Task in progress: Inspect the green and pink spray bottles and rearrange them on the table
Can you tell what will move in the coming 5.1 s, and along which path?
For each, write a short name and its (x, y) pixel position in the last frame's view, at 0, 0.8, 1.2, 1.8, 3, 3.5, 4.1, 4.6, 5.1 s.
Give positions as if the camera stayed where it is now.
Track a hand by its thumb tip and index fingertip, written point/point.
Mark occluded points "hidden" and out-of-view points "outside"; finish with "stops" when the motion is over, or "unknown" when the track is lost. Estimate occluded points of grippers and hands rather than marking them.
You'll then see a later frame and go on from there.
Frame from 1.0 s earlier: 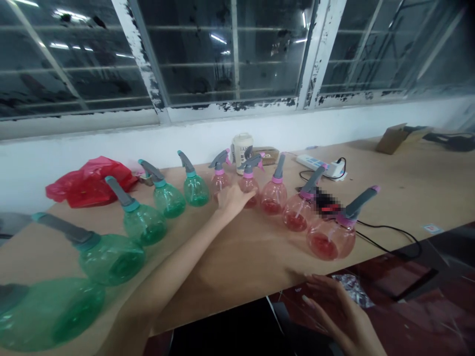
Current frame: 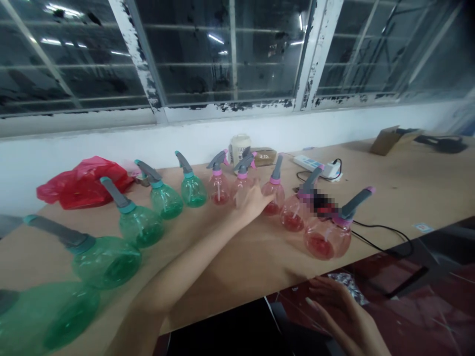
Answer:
pink spray bottle: (273, 192) (259, 212) (219, 240) (207, 253) (206, 263) (202, 273) (205, 268) (202, 272) (203, 266)
left hand: (278, 192)/(259, 179) (270, 213)/(250, 209) (231, 242)/(210, 238) (227, 229)/(211, 204) (202, 214)/(212, 216) (203, 212)/(215, 221) (202, 213)/(219, 218) (204, 214)/(213, 223) (198, 209)/(216, 217)
right hand: (314, 305)/(313, 284) (306, 296)/(305, 274) (276, 274)/(276, 260) (240, 239)/(241, 231) (230, 221)/(233, 218) stops

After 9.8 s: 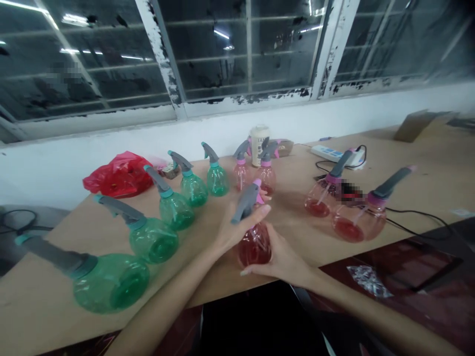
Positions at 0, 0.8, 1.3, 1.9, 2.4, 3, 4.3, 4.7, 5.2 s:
pink spray bottle: (254, 235) (279, 199) (290, 183) (291, 177) (291, 183) stops
pink spray bottle: (323, 194) (323, 194) (323, 194) (321, 191) (302, 208) (270, 237) (230, 242) (231, 245) (234, 257)
left hand: (268, 208)/(267, 196) (285, 208)/(273, 191) (294, 188)/(283, 172) (296, 183)/(286, 170) (286, 195)/(276, 188) (297, 227)/(286, 224) unknown
right hand: (248, 275)/(252, 221) (315, 227)/(312, 202) (362, 160)/(360, 140) (338, 172)/(329, 168) unknown

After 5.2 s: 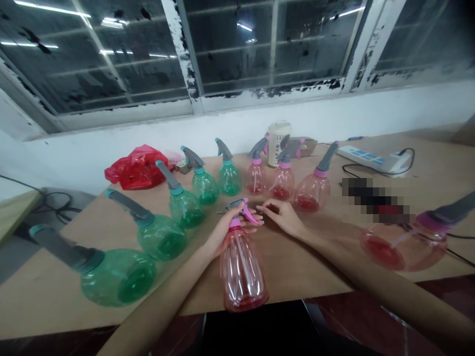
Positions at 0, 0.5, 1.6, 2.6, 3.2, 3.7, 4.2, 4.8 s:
pink spray bottle: (242, 263) (239, 269) (243, 274) (246, 275) (241, 274) (244, 270) (244, 270) (243, 266)
left hand: (242, 203)/(253, 212) (235, 199)/(257, 216) (245, 207)/(260, 221) (241, 205)/(263, 220) (241, 204)/(256, 221) (239, 204)/(258, 218) (239, 203)/(256, 217) (236, 201)/(254, 215)

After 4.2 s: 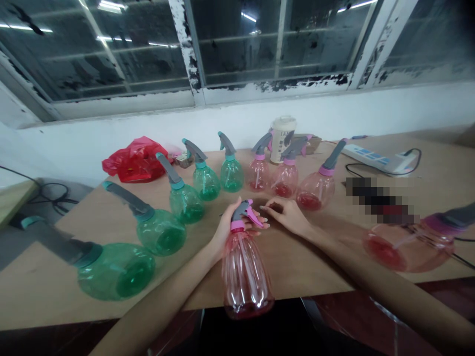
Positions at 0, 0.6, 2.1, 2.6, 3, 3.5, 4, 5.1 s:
pink spray bottle: (246, 267) (245, 263) (247, 250) (245, 243) (312, 236) (321, 225) (345, 212) (352, 204)
pink spray bottle: (410, 242) (410, 242) (410, 242) (410, 242) (410, 242) (410, 242) (417, 235) (378, 265)
left hand: (242, 199)/(258, 214) (239, 197)/(256, 211) (227, 191)/(239, 197) (231, 200)/(243, 196) (287, 259)/(280, 216) (343, 246)/(319, 209) (367, 224)/(342, 197) (350, 208)/(331, 189)
right hand: (265, 208)/(265, 212) (264, 208)/(265, 212) (268, 251)/(268, 233) (241, 287)/(254, 226) (303, 269)/(324, 226) (356, 270)/(378, 240) (394, 254)/(436, 222) (346, 283)/(374, 247)

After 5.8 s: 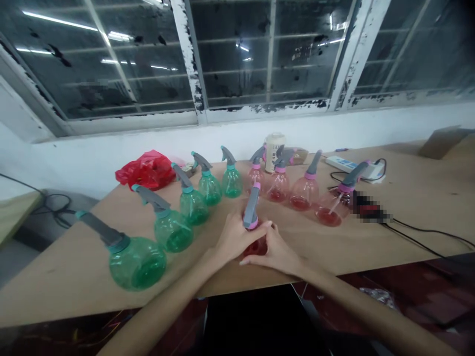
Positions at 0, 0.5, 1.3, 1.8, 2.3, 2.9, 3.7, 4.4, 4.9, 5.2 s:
pink spray bottle: (252, 235) (240, 225) (244, 250) (253, 267) (251, 261) (250, 267) (249, 268) (249, 269) (251, 260) (250, 261)
left hand: (265, 223)/(261, 216) (244, 206)/(245, 185) (245, 205)/(252, 203) (252, 210)/(256, 217) (241, 203)/(259, 212) (245, 205)/(262, 217) (246, 207)/(264, 218) (246, 207)/(263, 220) (239, 204)/(255, 214) (239, 205)/(256, 214)
right hand: (244, 263)/(248, 227) (253, 231)/(249, 209) (257, 215)/(250, 208) (257, 214)/(251, 208) (259, 213)/(254, 209) (263, 211)/(257, 208) (264, 210)/(259, 207) (265, 207)/(260, 206) stops

